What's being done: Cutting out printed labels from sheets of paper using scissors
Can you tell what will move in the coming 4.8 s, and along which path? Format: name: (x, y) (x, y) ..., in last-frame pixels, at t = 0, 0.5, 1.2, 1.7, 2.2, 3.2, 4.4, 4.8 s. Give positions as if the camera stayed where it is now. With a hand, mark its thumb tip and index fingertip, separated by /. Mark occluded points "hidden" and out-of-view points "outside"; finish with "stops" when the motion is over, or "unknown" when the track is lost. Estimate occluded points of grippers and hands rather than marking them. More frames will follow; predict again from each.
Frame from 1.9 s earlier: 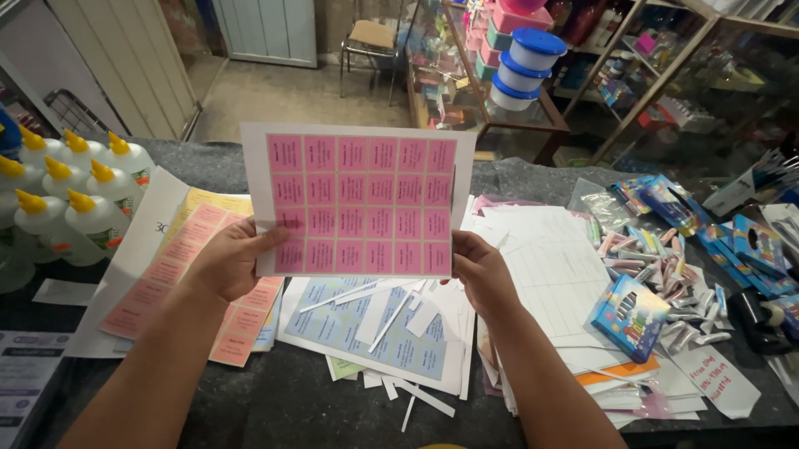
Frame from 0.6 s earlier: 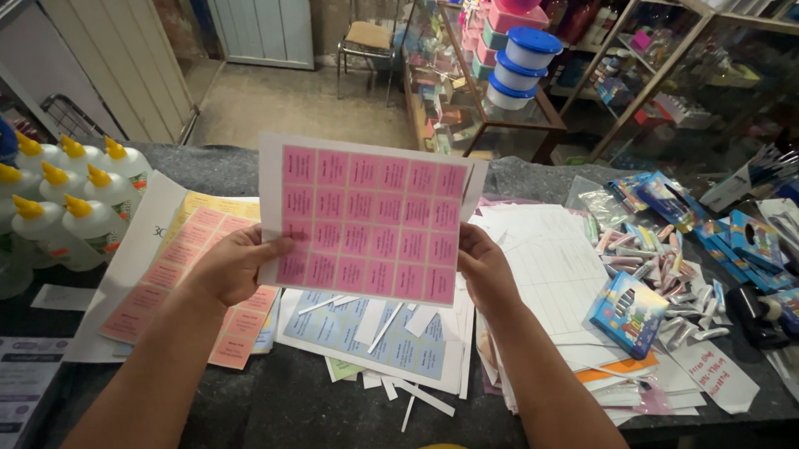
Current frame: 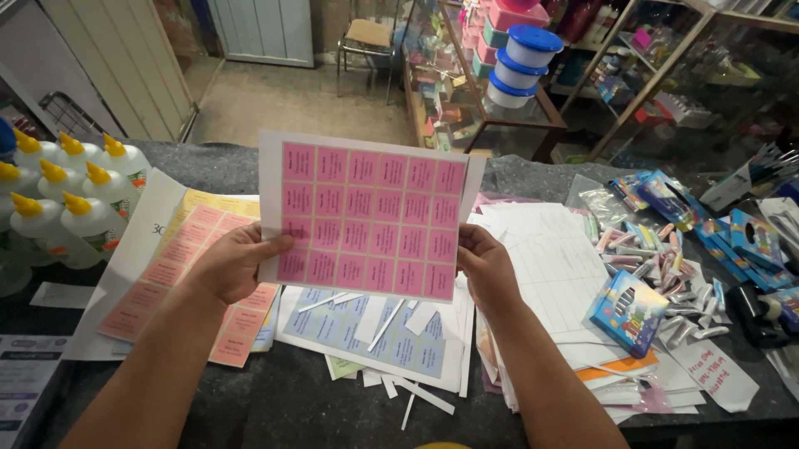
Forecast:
pink label sheet: (370, 220) (371, 220) (369, 226) (368, 244) (359, 248) (333, 256) (366, 193) (289, 169)
black-handled scissors: (461, 229) (461, 231) (469, 228) (486, 213) (458, 218) (416, 271) (481, 173) (454, 231)
left hand: (293, 239)/(295, 230) (294, 240)/(296, 231) (293, 240)/(296, 234) (294, 245)/(296, 242) (310, 246)/(303, 254) (308, 241)/(299, 241) (306, 244)/(312, 225) (250, 215)/(244, 215)
right hand: (444, 246)/(447, 227) (443, 246)/(447, 231) (458, 241)/(466, 223) (461, 237)/(486, 208) (448, 241)/(475, 206) (411, 272)/(435, 240) (454, 187)/(483, 157) (447, 251)/(446, 228)

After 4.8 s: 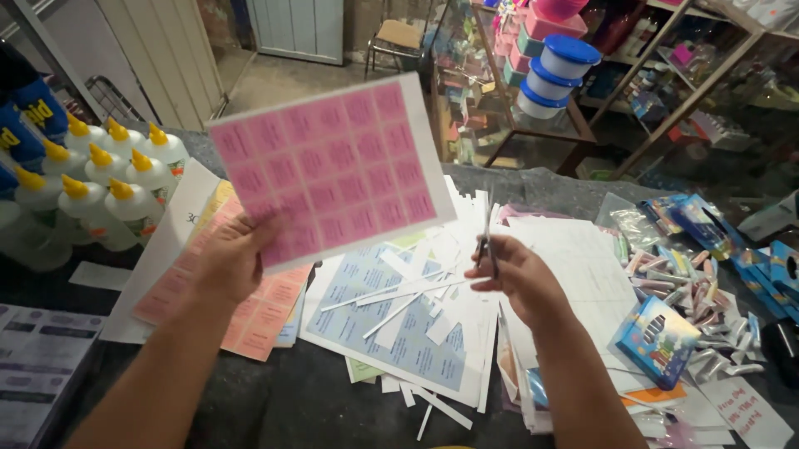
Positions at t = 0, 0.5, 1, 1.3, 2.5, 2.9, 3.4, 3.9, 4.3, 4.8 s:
pink label sheet: (332, 171) (333, 177) (338, 181) (338, 181) (334, 178) (331, 177) (330, 176) (333, 181) (353, 201) (353, 198)
black-handled scissors: (488, 244) (449, 261) (449, 260) (450, 260) (449, 257) (450, 258) stops
left hand: (291, 214)/(284, 213) (298, 216)/(292, 216) (297, 219)/(294, 216) (299, 218)/(295, 218) (292, 222)/(289, 217) (290, 220)/(288, 214) (288, 222)/(286, 215) (292, 222)/(291, 216) (304, 232)/(307, 224) (302, 234)/(307, 223)
right hand: (481, 265)/(479, 240) (452, 292)/(443, 268) (452, 287)/(443, 267) (452, 287)/(444, 268) (453, 284)/(446, 266) (450, 285)/(447, 269) (452, 285)/(449, 266) (449, 287)/(449, 268) (448, 284)/(447, 265) (450, 279)/(450, 264)

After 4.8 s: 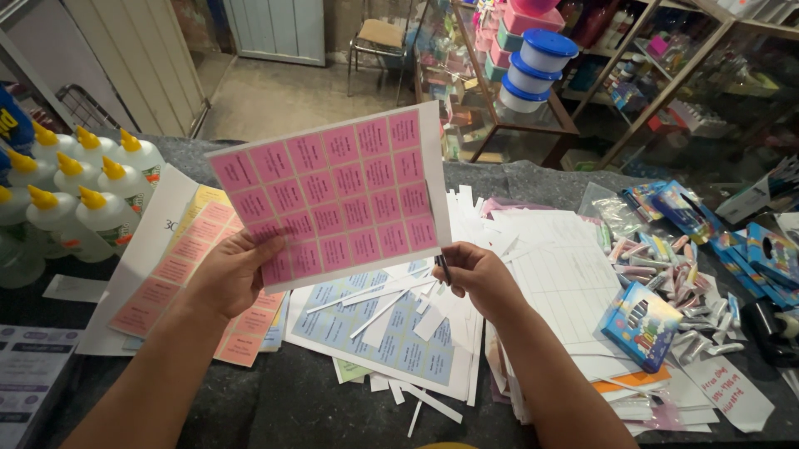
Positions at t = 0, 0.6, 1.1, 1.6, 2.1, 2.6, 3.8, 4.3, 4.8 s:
pink label sheet: (335, 197) (336, 198) (349, 210) (354, 219) (354, 216) (355, 218) (369, 234) stops
black-handled scissors: (441, 253) (443, 255) (448, 249) (452, 248) (453, 249) (455, 250) (462, 238) stops
left hand: (285, 235)/(290, 225) (288, 237)/(291, 229) (300, 248)/(303, 239) (307, 253)/(313, 245) (309, 251)/(315, 242) (311, 253)/(316, 244) (317, 265)/(324, 255) stops
right hand: (435, 274)/(435, 258) (434, 271)/(436, 258) (441, 277)/(437, 243) (442, 268)/(444, 227) (447, 267)/(447, 236) (446, 263)/(449, 238) (446, 258)/(449, 235) stops

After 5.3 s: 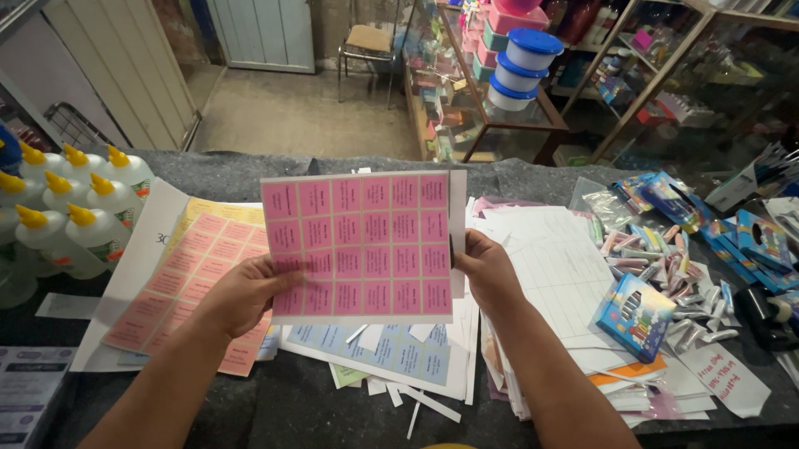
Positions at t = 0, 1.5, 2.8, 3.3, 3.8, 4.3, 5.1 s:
pink label sheet: (361, 247) (382, 232) (309, 175) (307, 175) (306, 175) (306, 174) (300, 172)
black-handled scissors: (452, 244) (468, 214) (427, 259) stops
left hand: (308, 277)/(314, 272) (318, 261)/(327, 234) (296, 232)/(297, 228) (295, 233)/(295, 227) (297, 232)/(297, 227) (297, 234)/(298, 228) (290, 234)/(293, 225)
right hand: (432, 256)/(439, 242) (462, 242)/(489, 202) (431, 285)/(421, 269) (431, 285)/(420, 268) stops

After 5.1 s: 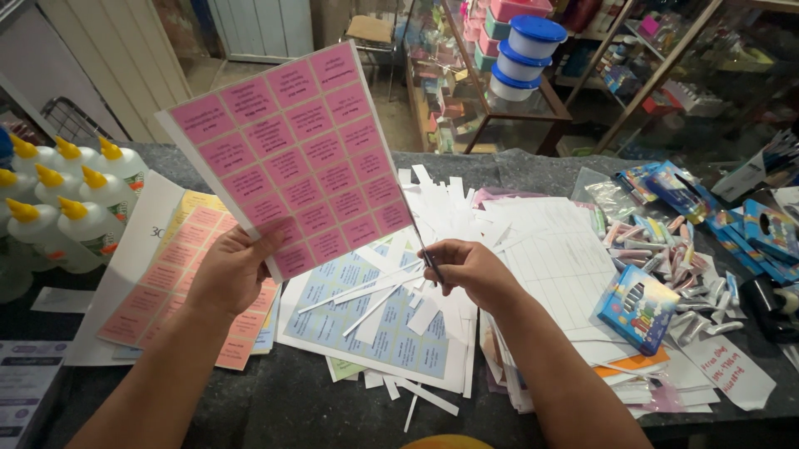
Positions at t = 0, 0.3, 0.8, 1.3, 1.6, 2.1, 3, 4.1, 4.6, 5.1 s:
pink label sheet: (293, 163) (293, 163) (321, 178) (317, 179) (319, 180) (336, 191) (344, 197) (360, 219) (361, 219) (372, 239)
black-handled scissors: (426, 252) (427, 252) (427, 250) (429, 251) (431, 253) (432, 249) (434, 247) (441, 243) (443, 242) (449, 243)
left hand: (284, 227)/(288, 217) (283, 228)/(286, 218) (301, 235)/(306, 229) (303, 240)/(307, 228) (304, 239)/(308, 227) (308, 244)/(314, 240) (318, 245)/(321, 250) (319, 265)/(327, 257) (316, 266)/(326, 258) (325, 273)/(337, 267)
right hand: (424, 274)/(420, 257) (424, 274)/(421, 256) (420, 275)/(414, 250) (419, 272)/(417, 249) (420, 269)/(419, 248) (424, 273)/(418, 249) (430, 264)/(426, 242) (429, 260)/(426, 232) (430, 257)/(430, 235) (429, 255)/(429, 224)

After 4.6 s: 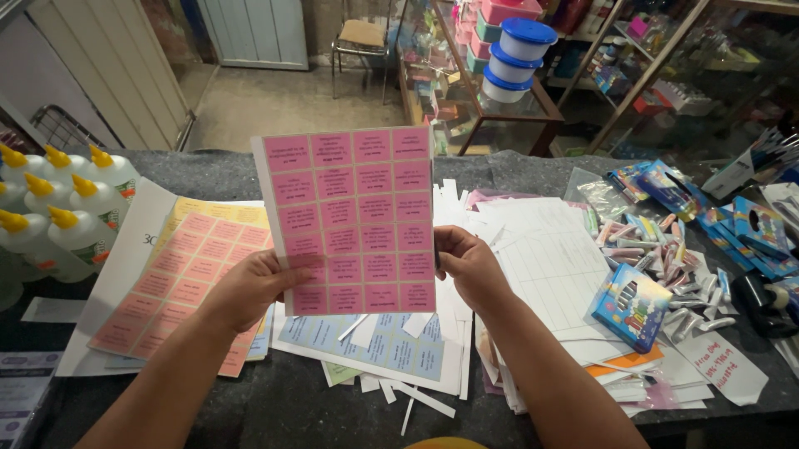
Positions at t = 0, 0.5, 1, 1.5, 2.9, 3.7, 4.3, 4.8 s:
pink label sheet: (355, 222) (366, 241) (366, 242) (365, 240) (338, 263) (350, 196) (280, 173) (284, 177)
black-handled scissors: (436, 243) (442, 244) (443, 245) (442, 245) (337, 213) (438, 181) (411, 257) (404, 259)
left hand: (310, 270)/(320, 262) (318, 277)/(331, 271) (320, 280)/(332, 271) (321, 278)/(333, 272) (305, 235)/(288, 236) (319, 240)/(326, 231) (249, 215)/(247, 214) (253, 216)/(250, 217)
right hand: (424, 258)/(423, 237) (422, 256)/(421, 226) (427, 255)/(427, 229) (432, 251)/(432, 230) (381, 221)/(355, 182) (420, 202)/(438, 174) (417, 289)/(405, 258) (408, 286)/(401, 263)

